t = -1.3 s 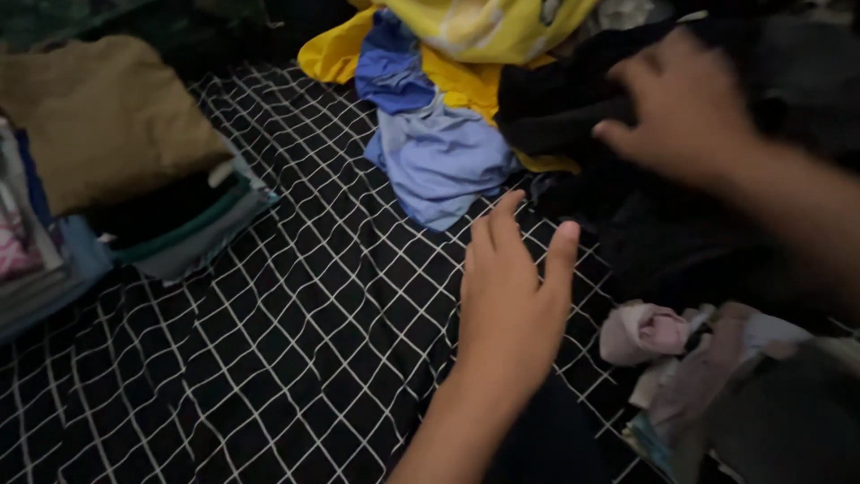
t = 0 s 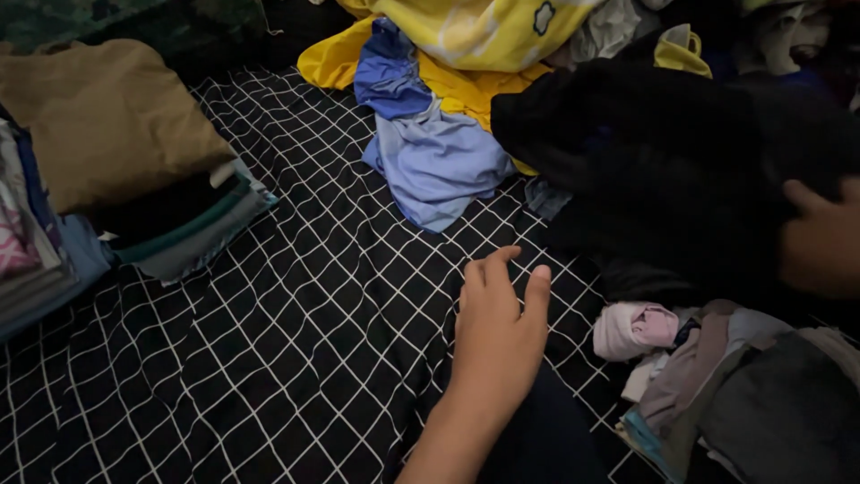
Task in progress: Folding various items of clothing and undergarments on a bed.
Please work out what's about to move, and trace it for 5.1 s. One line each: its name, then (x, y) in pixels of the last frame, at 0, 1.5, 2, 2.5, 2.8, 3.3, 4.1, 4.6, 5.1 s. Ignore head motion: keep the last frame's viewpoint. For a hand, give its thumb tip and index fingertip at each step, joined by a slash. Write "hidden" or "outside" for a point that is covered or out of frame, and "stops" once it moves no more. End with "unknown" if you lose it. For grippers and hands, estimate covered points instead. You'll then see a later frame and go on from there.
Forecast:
yellow underwear with gray waistband: (681, 54) hidden hidden (614, 64) (304, 385) outside outside outside outside
left hand: (545, 271)/(514, 248) (579, 223)/(557, 214) (528, 193)/(505, 183) (459, 224)/(451, 220) (276, 320)/(330, 312) (17, 466)/(27, 422) outside outside outside/(155, 483)

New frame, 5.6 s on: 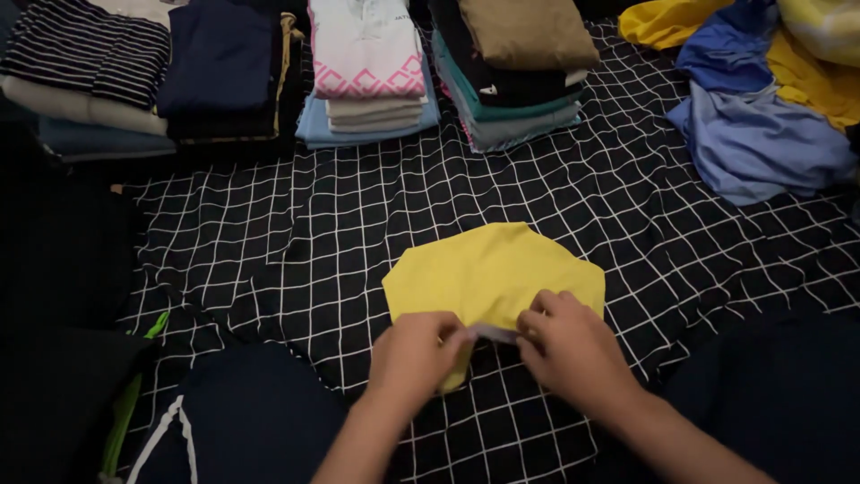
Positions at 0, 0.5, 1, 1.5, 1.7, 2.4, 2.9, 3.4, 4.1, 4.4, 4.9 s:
yellow underwear with gray waistband: (494, 285) (508, 280) (514, 279) (565, 361) (486, 311) (534, 317) (551, 285) (572, 308) (509, 289) (550, 287) (639, 270)
left hand: (469, 332)/(459, 337) (418, 278)/(422, 262) (377, 292)/(397, 283) (482, 391)/(459, 368) (425, 286)/(418, 262) (433, 391)/(423, 355) (414, 244)/(410, 258) (366, 238)/(342, 250) (332, 251)/(316, 222) (338, 260)/(312, 241) (396, 283)/(388, 241)
right hand: (519, 348)/(519, 328) (605, 280)/(590, 255) (648, 249)/(626, 251) (612, 320)/(599, 316) (605, 453)/(570, 458) (651, 344)/(687, 325) (712, 249)/(697, 261) (764, 193)/(765, 222) (725, 241)/(728, 228) (761, 202)/(779, 193) (769, 187)/(779, 163)

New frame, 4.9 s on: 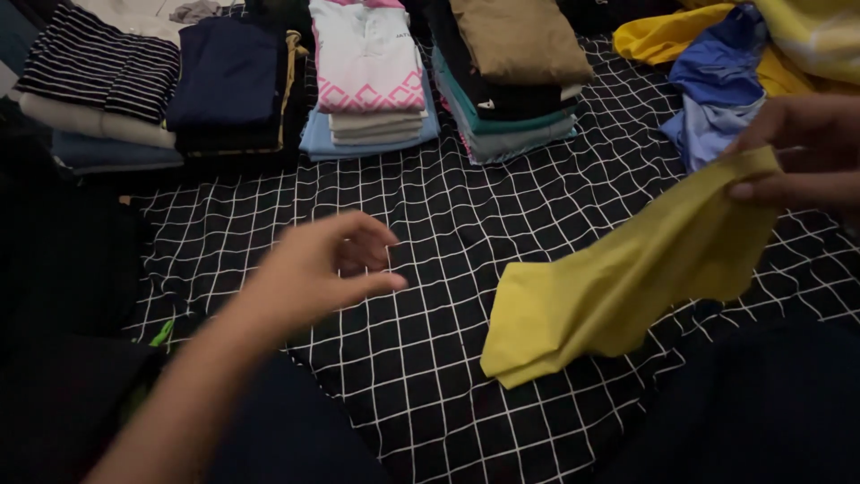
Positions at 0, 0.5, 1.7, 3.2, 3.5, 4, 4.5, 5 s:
yellow underwear with gray waistband: (632, 276) (562, 303) (551, 303) (468, 274) (476, 271) (471, 270) (510, 255) (531, 233)
left hand: (402, 288)/(393, 249) (557, 293)/(543, 263) (267, 283)/(249, 300) (393, 278)/(365, 232) (459, 335)/(455, 257) (462, 309)/(443, 261) (513, 290)/(487, 250) (468, 226)/(510, 215)
right hand: (748, 195)/(756, 173) (610, 244)/(595, 222) (782, 244)/(805, 219) (555, 256)/(559, 198) (529, 314)/(510, 246) (532, 278)/(523, 238) (560, 239)/(526, 220) (574, 231)/(532, 202)

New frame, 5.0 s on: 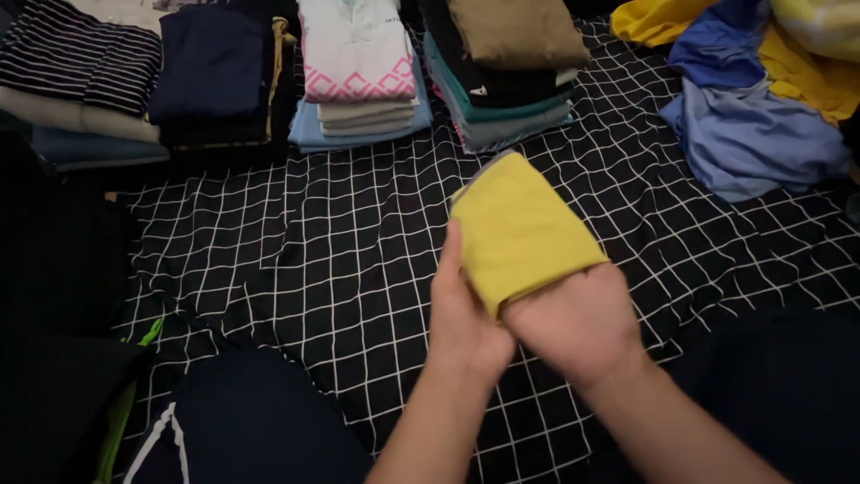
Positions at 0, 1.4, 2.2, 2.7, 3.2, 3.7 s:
yellow underwear with gray waistband: (521, 231) (549, 261) outside outside outside outside
left hand: (454, 225)/(501, 211) (521, 222)/(546, 232) outside outside outside outside
right hand: (567, 229)/(522, 199) (585, 229)/(555, 230) unknown

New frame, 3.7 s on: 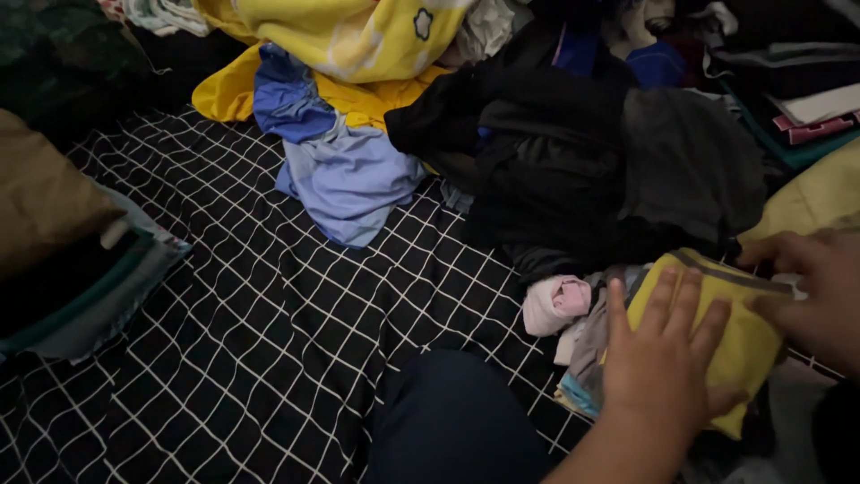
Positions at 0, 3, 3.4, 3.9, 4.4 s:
white striped underwear: (486, 30) (378, 66) (194, 327) outside outside
left hand: (740, 392)/(722, 295) (335, 223)/(296, 201) (180, 343)/(261, 315) outside/(91, 457) outside
right hand: (756, 303)/(753, 263) (446, 67)/(434, 85) (250, 397)/(293, 415) (277, 477)/(283, 454) (278, 440)/(272, 417)

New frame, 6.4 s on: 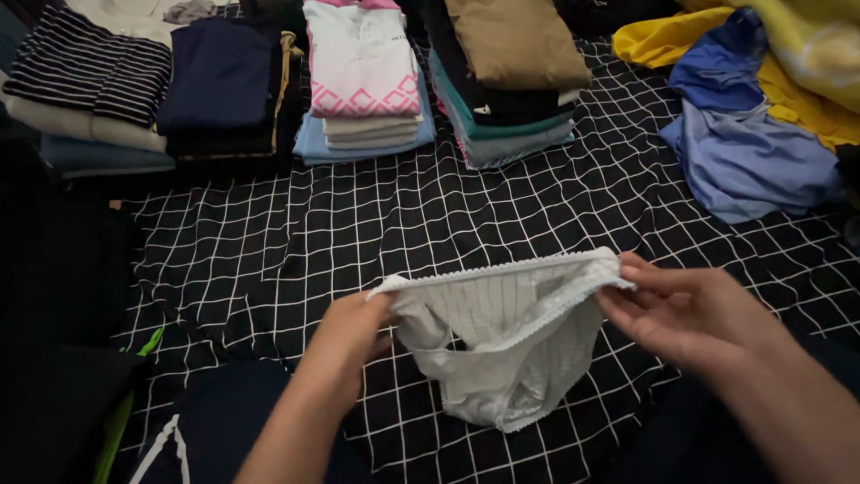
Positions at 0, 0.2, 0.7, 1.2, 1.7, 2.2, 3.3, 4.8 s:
white striped underwear: (500, 329) (520, 298) (531, 332) (506, 253) (496, 274) (509, 255) (523, 246) (501, 156)
left hand: (386, 293)/(402, 298) (354, 269)/(379, 268) (436, 311)/(464, 342) (387, 306)/(375, 288) (382, 343)/(347, 313) (405, 246)/(382, 228) (364, 244)/(338, 232) (324, 198)/(329, 174)
right hand: (638, 270)/(625, 256) (680, 245)/(649, 229) (632, 242)/(608, 269) (656, 318)/(651, 317) (630, 318)/(651, 298) (642, 226)/(643, 214) (726, 201)/(716, 184) (691, 158)/(681, 139)

